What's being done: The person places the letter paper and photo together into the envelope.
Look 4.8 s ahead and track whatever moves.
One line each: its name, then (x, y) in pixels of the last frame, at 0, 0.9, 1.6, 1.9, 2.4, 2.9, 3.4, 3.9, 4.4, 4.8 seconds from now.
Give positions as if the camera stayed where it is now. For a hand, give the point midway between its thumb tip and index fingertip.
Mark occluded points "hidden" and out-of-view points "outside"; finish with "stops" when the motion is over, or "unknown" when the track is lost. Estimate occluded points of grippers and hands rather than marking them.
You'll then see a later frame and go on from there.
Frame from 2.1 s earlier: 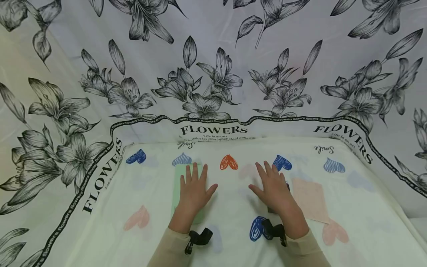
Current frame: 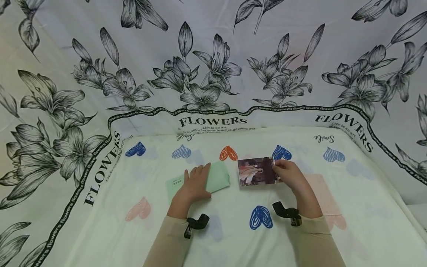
light green envelope: (198, 182) (205, 185) (208, 186) stops
dark printed photo: (258, 171) (252, 174) (254, 179) (254, 178) (253, 177) (254, 178) (247, 177) (246, 178) (243, 175) (243, 176)
left hand: (205, 180) (213, 184) (215, 186) stops
right hand: (269, 167) (263, 170) (261, 174) (263, 171) (263, 171) (263, 169) (265, 165) (257, 169) (258, 167) (254, 169)

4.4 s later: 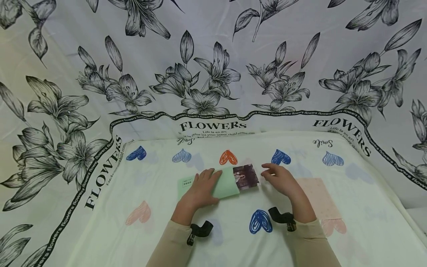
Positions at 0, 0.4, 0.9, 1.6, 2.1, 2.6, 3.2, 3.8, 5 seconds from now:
right hand: (258, 170) (253, 172) (249, 174) (248, 175) (248, 174) (246, 175) (245, 177) (242, 178) (241, 187)

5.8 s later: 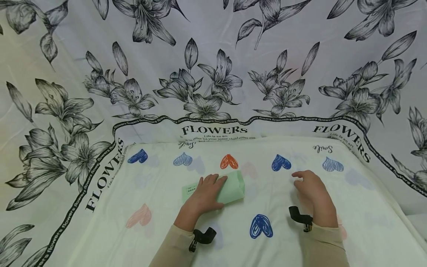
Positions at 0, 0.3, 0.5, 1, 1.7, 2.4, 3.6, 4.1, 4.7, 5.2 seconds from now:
pink folded letter paper: (316, 203) (316, 203) (317, 204) (315, 201) (294, 186) (276, 186) (267, 178) (265, 179) (264, 185) (264, 187)
right hand: (291, 180) (300, 187) (302, 189) (304, 184) (308, 172) (288, 174) (282, 174) (278, 176) (274, 180) (273, 182)

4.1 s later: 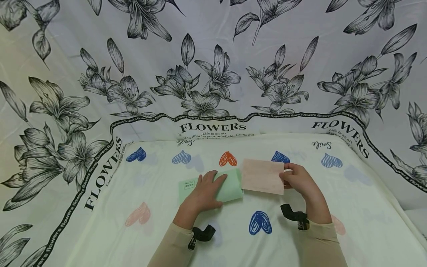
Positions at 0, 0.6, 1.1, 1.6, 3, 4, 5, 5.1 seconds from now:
pink folded letter paper: (264, 177) (262, 182) (262, 184) (262, 183) (251, 178) (250, 179) stops
right hand: (277, 173) (273, 177) (272, 179) (270, 176) (265, 178) (264, 178) (259, 180) (256, 181)

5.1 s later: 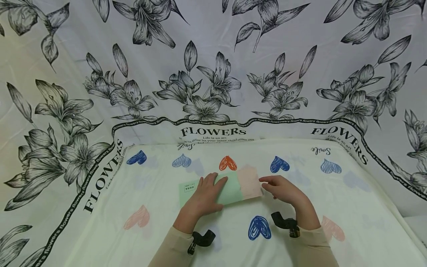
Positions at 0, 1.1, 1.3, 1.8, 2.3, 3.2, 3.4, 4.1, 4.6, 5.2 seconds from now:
right hand: (256, 185) (251, 188) (253, 187) (254, 187) (253, 186) (249, 188) (252, 187) (249, 189) stops

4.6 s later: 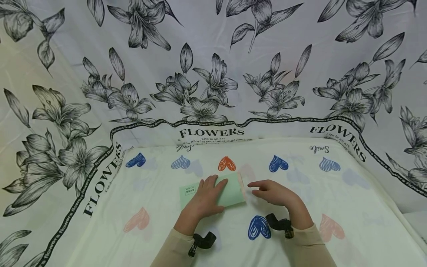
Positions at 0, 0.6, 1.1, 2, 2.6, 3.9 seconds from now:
left hand: (221, 195) (220, 195) (222, 196) (223, 195) (222, 201) (222, 205)
right hand: (246, 191) (247, 190) (238, 196) (243, 195) (251, 189) (252, 189)

